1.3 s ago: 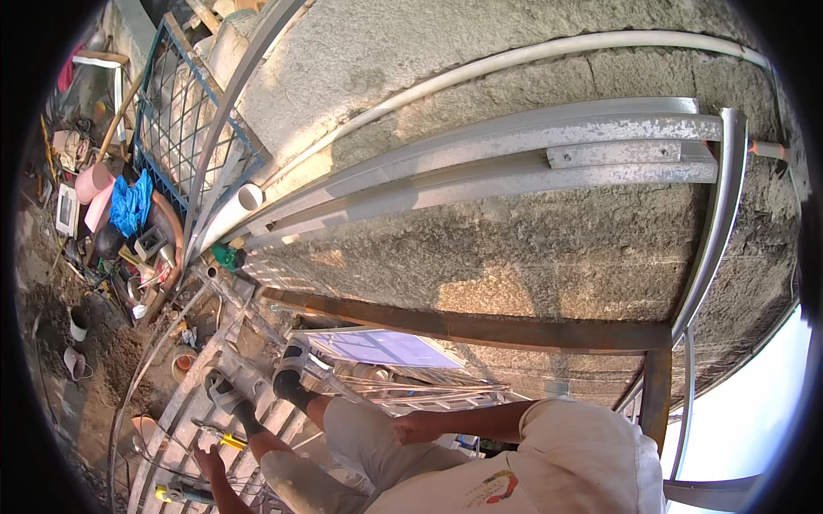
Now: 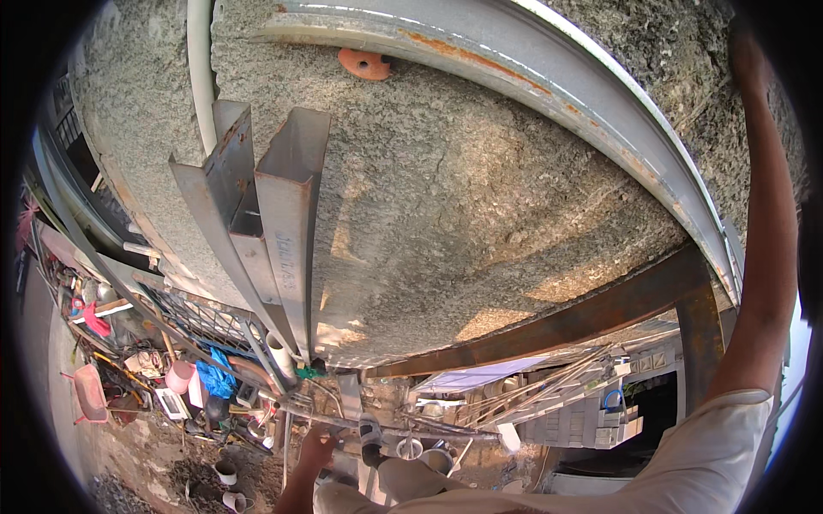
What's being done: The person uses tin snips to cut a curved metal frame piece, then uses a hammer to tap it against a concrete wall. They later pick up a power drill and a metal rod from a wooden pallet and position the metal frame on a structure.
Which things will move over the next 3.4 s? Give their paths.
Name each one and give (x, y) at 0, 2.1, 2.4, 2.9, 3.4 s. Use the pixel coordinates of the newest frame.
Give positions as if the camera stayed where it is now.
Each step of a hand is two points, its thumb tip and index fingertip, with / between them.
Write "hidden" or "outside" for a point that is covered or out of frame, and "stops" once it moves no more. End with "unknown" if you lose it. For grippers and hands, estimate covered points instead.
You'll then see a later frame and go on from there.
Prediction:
left hand: (335, 439)/(328, 426) outside outside unknown

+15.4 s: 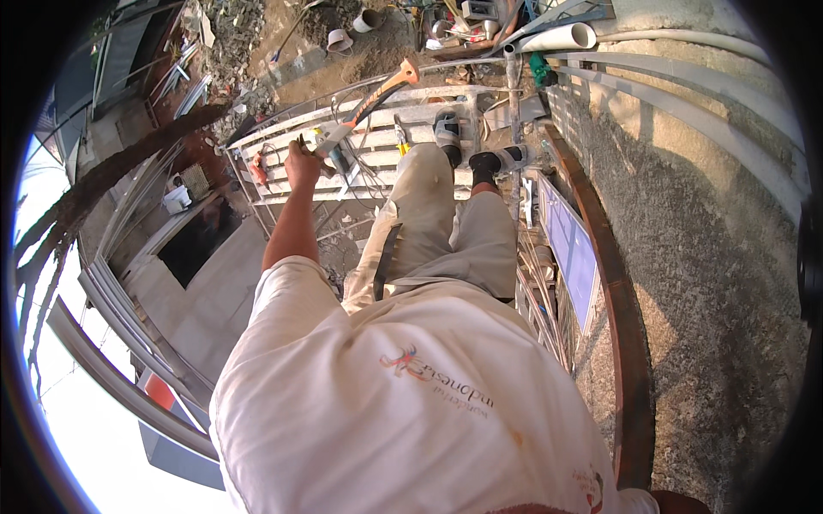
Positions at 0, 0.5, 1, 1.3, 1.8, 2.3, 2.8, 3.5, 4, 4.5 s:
claw hammer with orange and grey handle: (354, 121) (354, 150) (342, 179) (331, 190) (353, 166) (422, 149) (464, 111) (397, 133) (380, 152) (380, 152)
left hand: (305, 147)/(302, 150) (329, 172)/(312, 174) (328, 210)/(313, 213) (323, 222)/(309, 229) (325, 204)/(320, 204) (376, 210)/(364, 194) (432, 225)/(414, 209) (417, 250)/(409, 237) (418, 248)/(411, 238) (414, 237)/(411, 231)

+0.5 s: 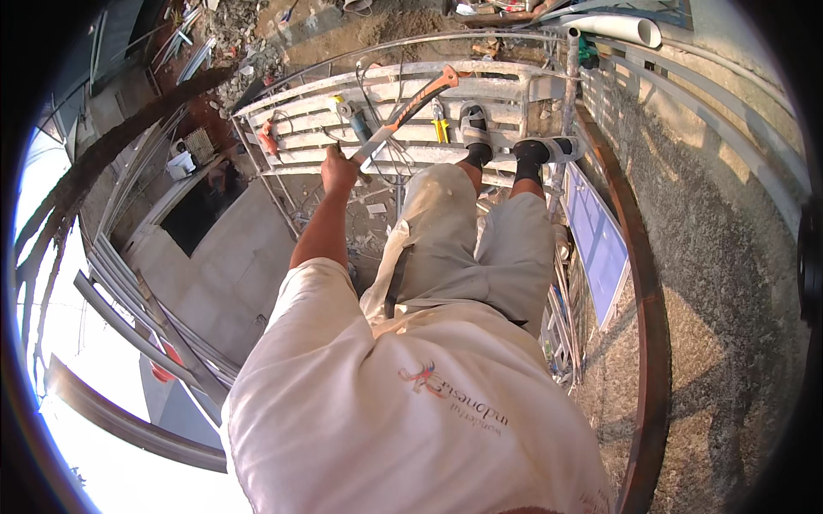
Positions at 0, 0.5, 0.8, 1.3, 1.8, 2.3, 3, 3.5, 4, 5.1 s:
claw hammer with orange and grey handle: (390, 128) (371, 159) (359, 170) (392, 149) (478, 136) (530, 96) (442, 107) (416, 123) stops
left hand: (360, 155)/(339, 157) (355, 195)/(336, 197) (348, 207)/(331, 213) (354, 193)/(348, 192) (421, 208)/(400, 181) (486, 231)/(461, 205) (460, 250)/(449, 232) (461, 248)/(451, 233) (458, 236)/(452, 226) (427, 213)/(419, 209)

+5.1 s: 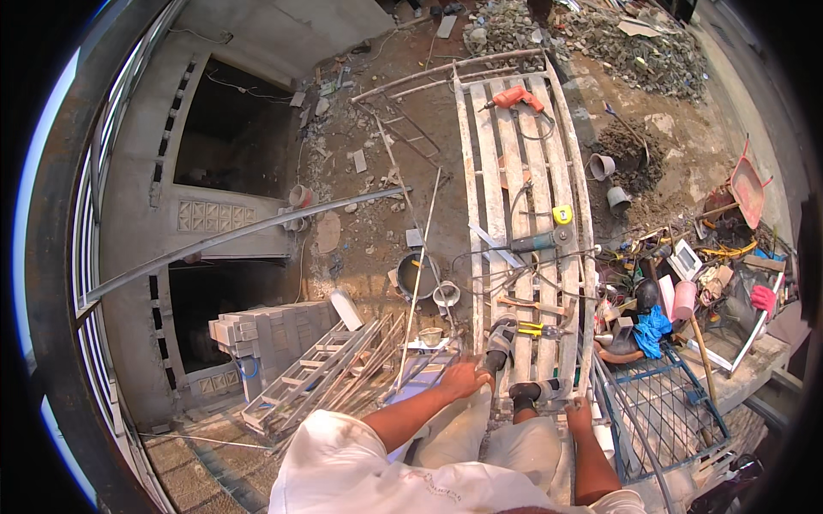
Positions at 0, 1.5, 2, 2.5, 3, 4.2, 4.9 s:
black electrical cord with white plug: (534, 266) (534, 266) (534, 266) (534, 266) (534, 264) (519, 307) (459, 348)
right hand: (565, 406)/(574, 401) (520, 485)/(523, 496) (534, 460)/(539, 464) (524, 390)/(525, 392) (547, 401)/(548, 401) (529, 326)/(529, 306) (485, 381)/(487, 392)

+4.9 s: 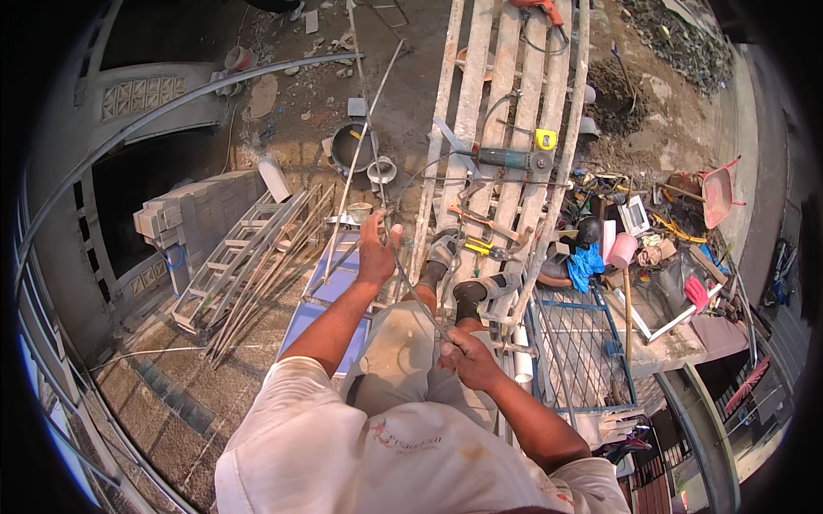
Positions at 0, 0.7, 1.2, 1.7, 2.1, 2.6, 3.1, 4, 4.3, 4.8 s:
black electrical cord with white plug: (418, 298) (597, 254) (618, 230) (569, 207) (472, 270) (466, 358) (473, 356) (441, 348) (446, 346) (489, 257)
left hand: (403, 231)/(387, 212) (437, 230)/(432, 218) (452, 194)/(446, 182) (439, 257)/(435, 250) (440, 300)/(436, 292) (441, 376)/(439, 365) (441, 370)/(439, 356) (258, 233)/(261, 231) (263, 230)/(262, 228) (290, 150)/(278, 158)
right hand: (445, 343)/(444, 350) (626, 312)/(617, 304) (654, 276)/(650, 271) (606, 211)/(606, 213) (500, 238)/(511, 224) (494, 285)/(488, 288) (525, 306)/(520, 304) (636, 396)/(626, 385) (630, 392)/(623, 381) (654, 348)/(648, 335)

